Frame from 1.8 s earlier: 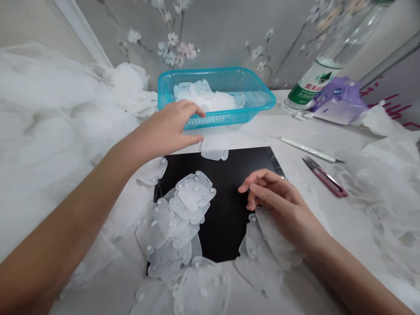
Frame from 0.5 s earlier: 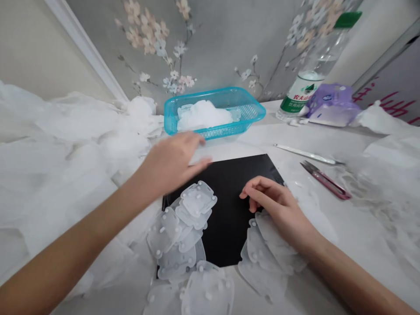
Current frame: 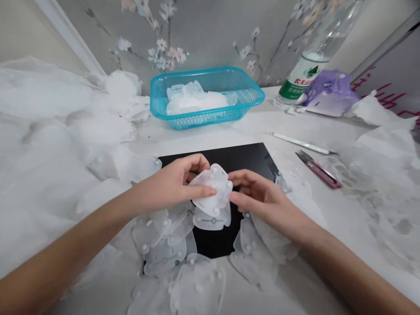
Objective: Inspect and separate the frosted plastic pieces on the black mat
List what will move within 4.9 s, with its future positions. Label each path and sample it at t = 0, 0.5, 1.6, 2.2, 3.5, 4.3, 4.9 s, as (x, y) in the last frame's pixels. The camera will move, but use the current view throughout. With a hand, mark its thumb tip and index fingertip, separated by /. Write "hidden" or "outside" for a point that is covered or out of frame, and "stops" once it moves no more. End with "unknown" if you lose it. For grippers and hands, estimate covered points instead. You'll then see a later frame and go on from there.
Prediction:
frosted plastic piece: (212, 188) (216, 175) (227, 187) (223, 176) (190, 116) hidden hidden
frosted plastic piece: (211, 217) (211, 217) (211, 217) (211, 217) (211, 217) (222, 183) (198, 106)
left hand: (219, 192)/(206, 179) (213, 170)/(211, 174) (212, 173)/(204, 189) (217, 179)/(211, 162) (180, 117)/(180, 104) (214, 204)/(224, 185) (190, 107)/(191, 120)
right hand: (226, 194)/(224, 182) (237, 177)/(237, 172) (249, 177)/(257, 196) (238, 179)/(246, 173) (244, 169)/(239, 176) (232, 187)/(226, 190) (240, 173)/(231, 184)

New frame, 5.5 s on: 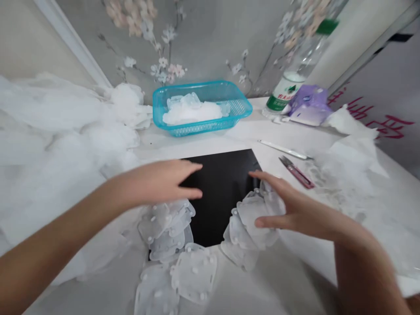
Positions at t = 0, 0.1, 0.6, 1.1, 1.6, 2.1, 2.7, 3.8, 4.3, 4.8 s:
bunch of frosted plastic pieces: (167, 226) (171, 234) (168, 262) (192, 174) (182, 193) (186, 190) (178, 196) (175, 213) stops
bunch of frosted plastic pieces: (251, 226) (249, 227) (252, 228) (227, 178) (225, 199) (226, 199) (213, 193) (217, 206) stops
frosted plastic piece: (156, 290) (156, 290) (156, 290) (156, 290) (181, 278) hidden hidden hidden hidden hidden
left hand: (199, 196)/(199, 170) (192, 238)/(194, 187) (186, 263)/(185, 244) (198, 184)/(197, 157) (189, 296)/(199, 282) (189, 207)/(195, 182) (173, 206)/(174, 182) (192, 162)/(193, 163) (198, 169)/(193, 160) (196, 169)/(186, 152)
right hand: (253, 221)/(248, 175) (249, 253)/(243, 195) (240, 242)/(237, 239) (203, 206)/(199, 172) (228, 240)/(227, 209) (213, 237)/(228, 193) (207, 200)/(215, 159) (220, 166)/(226, 170) (216, 180)/(220, 180) (217, 174)/(217, 162)

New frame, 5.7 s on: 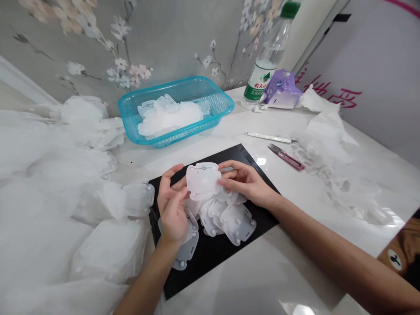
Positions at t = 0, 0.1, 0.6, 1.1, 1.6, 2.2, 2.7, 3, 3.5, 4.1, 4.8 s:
frosted plastic piece: (204, 180) (204, 180) (206, 161) hidden hidden hidden hidden hidden hidden hidden hidden
frosted plastic piece: hidden hidden hidden (225, 185) (234, 163) (203, 181) (204, 178) (205, 178) (209, 182) (205, 179) hidden
left hand: (188, 187)/(181, 167) (188, 187)/(182, 168) (182, 183)/(181, 171) (181, 181)/(181, 175) (194, 178)/(199, 176) (197, 180)/(200, 177) (189, 179)/(192, 181) (189, 180)/(192, 181) (192, 181)/(198, 180) (193, 181)/(188, 173) (183, 183)/(181, 178)
right hand: (219, 182)/(216, 172) (219, 183)/(217, 172) (221, 162)/(225, 164) (214, 166)/(214, 154) (243, 157)/(251, 161) (220, 185)/(224, 186) (222, 182)/(226, 185) (224, 178)/(228, 186) (223, 180)/(223, 182) (218, 185)/(220, 181) (197, 153)/(200, 144)

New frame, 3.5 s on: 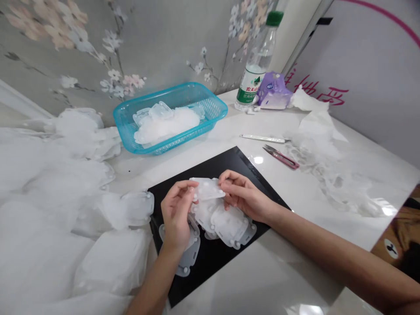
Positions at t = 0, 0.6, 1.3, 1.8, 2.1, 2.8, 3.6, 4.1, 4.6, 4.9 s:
frosted plastic piece: hidden hidden (205, 206) (205, 206) (206, 199) (204, 181) (199, 182) stops
left hand: (191, 188)/(197, 187) (193, 188)/(187, 180) (183, 190)/(180, 185) (187, 189)/(185, 185) (185, 188)/(184, 184) (193, 182)/(196, 188) (187, 184)/(182, 172) (184, 185)/(179, 174) (181, 186)/(181, 175) (180, 188)/(181, 176)
right hand: (222, 185)/(222, 187) (216, 190)/(218, 186) (195, 160)/(197, 151) (212, 201)/(212, 194) (211, 195)/(219, 192) (217, 176)/(220, 176) (212, 187)/(212, 174) (211, 186)/(211, 175) (214, 175)/(216, 180) (213, 177)/(215, 180)

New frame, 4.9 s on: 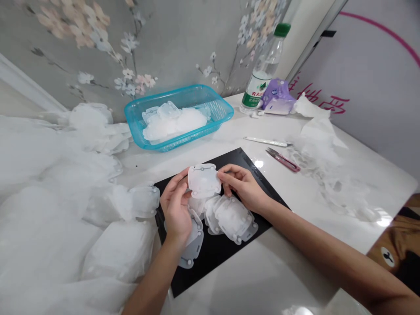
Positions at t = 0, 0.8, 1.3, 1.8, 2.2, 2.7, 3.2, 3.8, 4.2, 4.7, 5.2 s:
pink thread snips: (284, 161) (275, 153) (259, 170) (246, 160) (223, 167) (222, 173) (217, 178) (217, 179) (216, 179) (220, 174) (217, 180)
frosted plastic piece: (204, 179) (197, 185) (197, 183) (196, 181) (195, 180) (190, 182) (194, 183) (193, 183) stops
left hand: (188, 182)/(188, 171) (208, 184)/(200, 182) (207, 182)/(201, 181) (207, 182)/(201, 180) (204, 180)/(198, 183) (202, 181)/(200, 182) (206, 182)/(204, 184) (205, 182)/(203, 183) (204, 181)/(202, 183) stops
right hand: (219, 173)/(220, 177) (276, 155)/(277, 157) (266, 148)/(265, 148) (244, 164)/(247, 164) (225, 170)/(215, 170) (225, 176)/(221, 189) (219, 185)/(225, 192) (219, 184)/(227, 193) (219, 184)/(227, 193) (223, 178)/(228, 190) (219, 184)/(226, 194)

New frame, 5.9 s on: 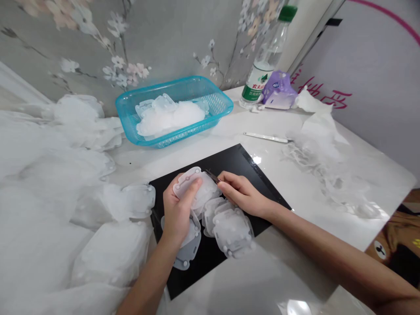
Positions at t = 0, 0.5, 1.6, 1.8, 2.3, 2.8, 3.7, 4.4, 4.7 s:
pink thread snips: (214, 178) (223, 168) (244, 157) stops
frosted plastic piece: (188, 181) (187, 181) (187, 176) (185, 95) hidden hidden hidden hidden hidden
frosted plastic piece: hidden hidden (201, 197) (201, 197) (200, 196) (207, 176) (202, 178) (200, 182) (199, 181)
left hand: (200, 180)/(197, 178) (200, 180)/(197, 178) (195, 178)/(193, 172) (189, 176)/(187, 171) (181, 178)/(184, 179) (188, 181)/(197, 190) (185, 179)/(188, 190) (191, 180)/(182, 168) (188, 180)/(178, 169)
right hand: (217, 183)/(224, 192) (222, 174)/(226, 178) (201, 172)/(201, 175) (198, 98)/(198, 102) (213, 189)/(216, 189) (223, 174)/(230, 175) (221, 172)/(225, 183) (215, 181)/(216, 169) (214, 180)/(213, 169)

